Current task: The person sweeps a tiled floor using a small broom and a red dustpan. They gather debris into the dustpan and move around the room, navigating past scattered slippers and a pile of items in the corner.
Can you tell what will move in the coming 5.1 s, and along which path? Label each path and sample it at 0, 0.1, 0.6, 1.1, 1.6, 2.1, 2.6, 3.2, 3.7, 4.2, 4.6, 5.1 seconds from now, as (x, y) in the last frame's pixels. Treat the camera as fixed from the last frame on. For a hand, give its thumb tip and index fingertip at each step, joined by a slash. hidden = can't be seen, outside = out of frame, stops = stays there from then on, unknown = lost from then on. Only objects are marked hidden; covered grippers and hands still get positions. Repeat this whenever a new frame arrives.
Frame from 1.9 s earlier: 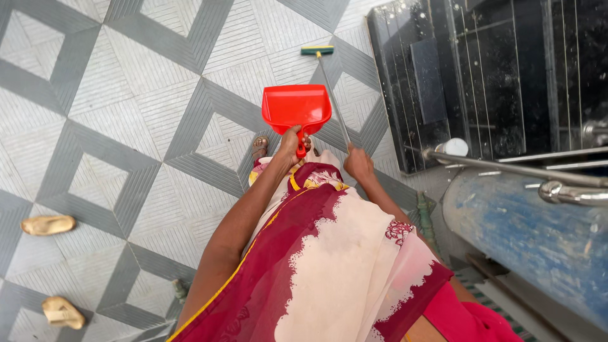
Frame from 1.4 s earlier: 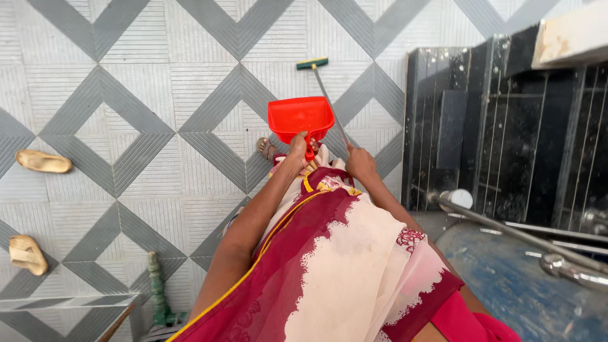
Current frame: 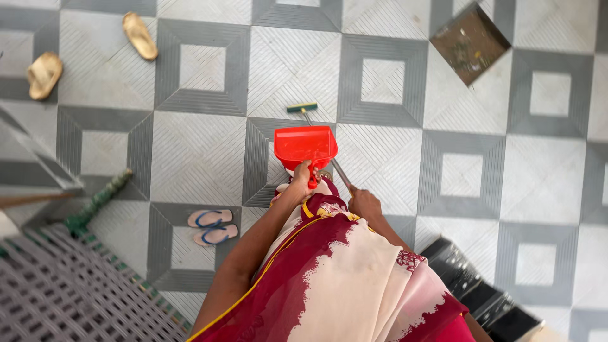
red plastic dustpan: (305, 146) (302, 144) (292, 144) (262, 128) (217, 115) (200, 112) (170, 73) (155, 30) outside outside outside outside
small green-headed broom with metal handle: (310, 123) (309, 119) (293, 115) (259, 98) (221, 82) (203, 80) (186, 44) outside outside outside outside outside
left hand: (309, 159)/(314, 164) (310, 155)/(314, 161) (302, 151)/(308, 157) (274, 134)/(278, 140) (228, 123)/(235, 127) (213, 121)/(218, 125) (185, 79)/(189, 83) (168, 36)/(172, 38) outside outside outside outside
right hand: (354, 196)/(352, 182) (355, 192)/(352, 180) (353, 166)/(345, 157) (309, 135)/(305, 126) (274, 123)/(269, 113) (254, 110)/(251, 100) (236, 68)/(233, 62) (201, 22)/(201, 18) outside outside outside outside

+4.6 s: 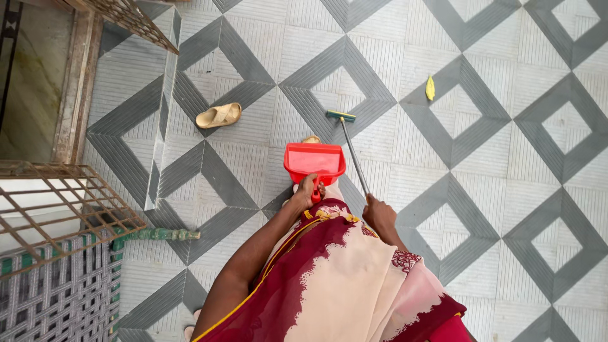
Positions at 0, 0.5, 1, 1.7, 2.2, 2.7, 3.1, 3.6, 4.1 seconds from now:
red plastic dustpan: (314, 162) (339, 99) (351, 69) outside outside outside outside outside outside
small green-headed broom with metal handle: (354, 158) (363, 80) (365, 47) outside outside outside outside outside outside
left hand: (317, 172)/(321, 180) (342, 112)/(345, 118) (354, 81)/(357, 87) outside outside outside outside outside outside
right hand: (367, 205)/(369, 195) (384, 133)/(383, 124) (389, 100)/(389, 95) (377, 14)/(376, 13) outside outside outside outside outside

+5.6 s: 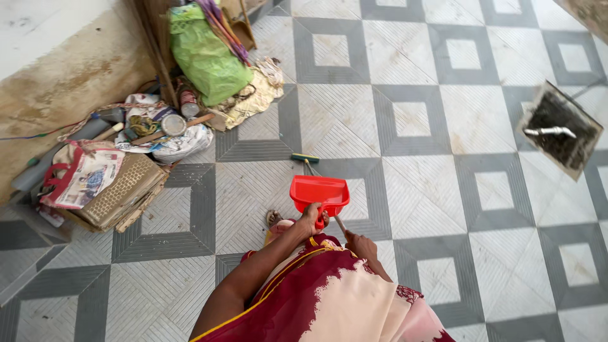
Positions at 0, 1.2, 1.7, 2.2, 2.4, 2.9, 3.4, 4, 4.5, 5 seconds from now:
red plastic dustpan: (319, 194) (235, 154) (227, 176) (204, 207) (196, 227) (175, 278) (169, 306) outside outside outside
small green-headed broom with metal handle: (313, 173) (216, 142) (206, 157) (181, 219) (170, 228) (149, 284) (135, 313) outside outside outside
left hand: (323, 202)/(324, 208) (242, 155)/(250, 153) (234, 171)/(238, 169) (212, 201)/(215, 200) (203, 219)/(205, 218) (183, 267)/(185, 265) (175, 293)/(176, 292) (109, 335)/(110, 334) outside outside
right hand: (347, 241)/(344, 229) (299, 147)/(285, 142) (271, 130)/(257, 132) (244, 154)/(235, 159) (226, 174)/(215, 181) (196, 211)/(184, 219) (182, 253)/(162, 247) (106, 282)/(100, 288) (77, 321)/(73, 327) outside

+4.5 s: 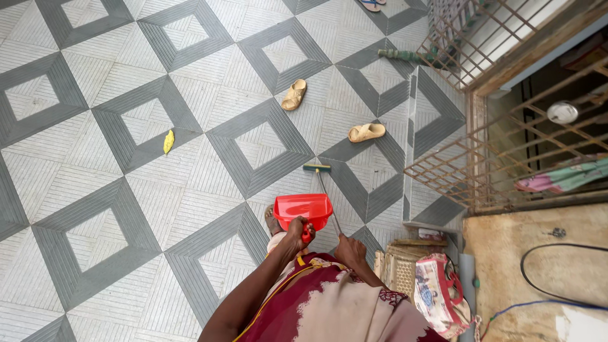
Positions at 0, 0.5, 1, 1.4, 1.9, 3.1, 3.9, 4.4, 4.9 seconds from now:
red plastic dustpan: (303, 210) (290, 149) (285, 132) (294, 102) (320, 73) outside outside outside outside
small green-headed broom with metal handle: (326, 194) (307, 133) (310, 123) (322, 102) (329, 61) outside outside outside outside
left hand: (308, 217)/(308, 220) (292, 158)/(292, 159) (287, 141)/(286, 142) (298, 109)/(297, 111) (322, 82)/(323, 83) (326, 5)/(327, 5) outside outside outside
right hand: (341, 245)/(342, 234) (327, 190)/(330, 182) (325, 165)/(327, 160) (334, 137)/(336, 136) (352, 103)/(354, 101) (343, 20)/(352, 22) outside outside outside

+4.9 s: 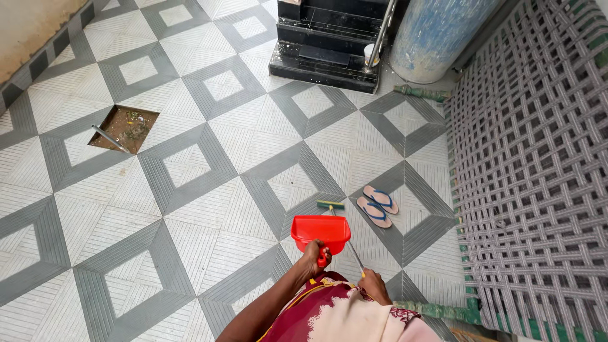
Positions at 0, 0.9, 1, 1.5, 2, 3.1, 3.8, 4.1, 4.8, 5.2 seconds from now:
red plastic dustpan: (320, 232) (345, 164) (348, 155) (361, 137) (371, 104) (354, 57) (360, 48) (359, 45) (339, 48) (315, 47)
small green-headed broom with metal handle: (334, 213) (350, 149) (350, 142) (370, 125) (373, 93) (373, 56) (351, 42) (348, 40) (330, 41) (305, 42)
left hand: (324, 241)/(325, 242) (347, 172)/(348, 173) (351, 163)/(353, 164) (364, 144)/(366, 144) (375, 108)/(377, 109) (359, 61)/(361, 61) (365, 52)/(367, 51) (365, 49)/(368, 49) (344, 49)/(347, 48) (321, 48)/(324, 47)
right hand: (359, 277)/(360, 270) (382, 191)/(381, 189) (391, 188)/(390, 187) (397, 166)/(396, 165) (394, 133)/(394, 134) (395, 73)/(395, 74) (398, 57)/(398, 58) (392, 57)/(391, 58) (371, 55)/(369, 57) (353, 49)/(352, 52)

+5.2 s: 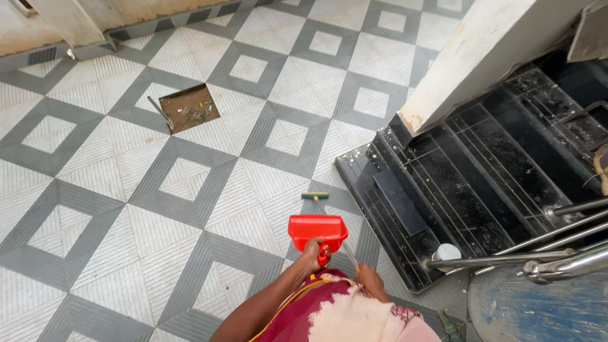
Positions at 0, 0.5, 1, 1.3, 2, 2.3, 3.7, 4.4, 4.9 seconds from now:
red plastic dustpan: (317, 231) (290, 223) (287, 208) (298, 206) (272, 220) (250, 221) (144, 290) (85, 297) outside
small green-headed broom with metal handle: (322, 211) (305, 199) (324, 212) (280, 196) (251, 217) (284, 217) (122, 285) (63, 298) outside
left hand: (324, 238)/(325, 243) (295, 228)/(297, 232) (295, 214)/(298, 217) (307, 207)/(310, 209) (283, 218)/(284, 218) (261, 222)/(264, 224) (153, 281)/(157, 280) (97, 286)/(100, 283) (9, 335)/(13, 333)
right hand: (358, 278)/(359, 277) (346, 245)/(347, 243) (351, 226)/(349, 221) (346, 218)/(346, 217) (326, 214)/(319, 205) (307, 213)/(298, 211) (187, 239)/(185, 239) (132, 239)/(133, 239) (49, 287)/(57, 285)

